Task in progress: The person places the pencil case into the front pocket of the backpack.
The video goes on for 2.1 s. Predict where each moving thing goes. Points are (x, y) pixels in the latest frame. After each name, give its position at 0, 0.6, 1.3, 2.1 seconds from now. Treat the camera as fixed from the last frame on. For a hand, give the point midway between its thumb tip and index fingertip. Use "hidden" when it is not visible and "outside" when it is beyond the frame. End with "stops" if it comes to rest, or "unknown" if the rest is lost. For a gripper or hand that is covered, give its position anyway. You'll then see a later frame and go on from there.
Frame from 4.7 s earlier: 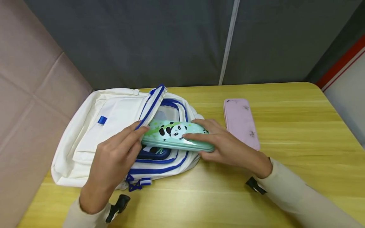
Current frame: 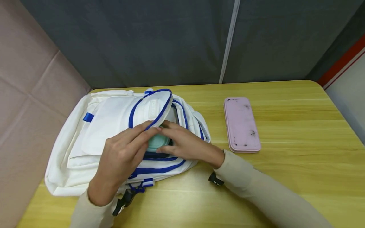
right hand: (152, 143) (148, 143) (153, 137) (166, 135)

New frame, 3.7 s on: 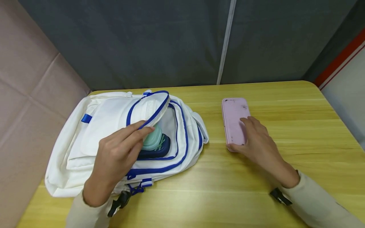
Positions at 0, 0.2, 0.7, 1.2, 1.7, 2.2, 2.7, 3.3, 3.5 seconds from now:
pink pencil case: (238, 124) (239, 123) (240, 123) (239, 123) (239, 123) (240, 123) (239, 122) (232, 117) (223, 117)
right hand: (235, 134) (235, 135) (239, 135) (242, 135) (245, 135) (249, 134) (252, 133) (247, 131) (240, 129)

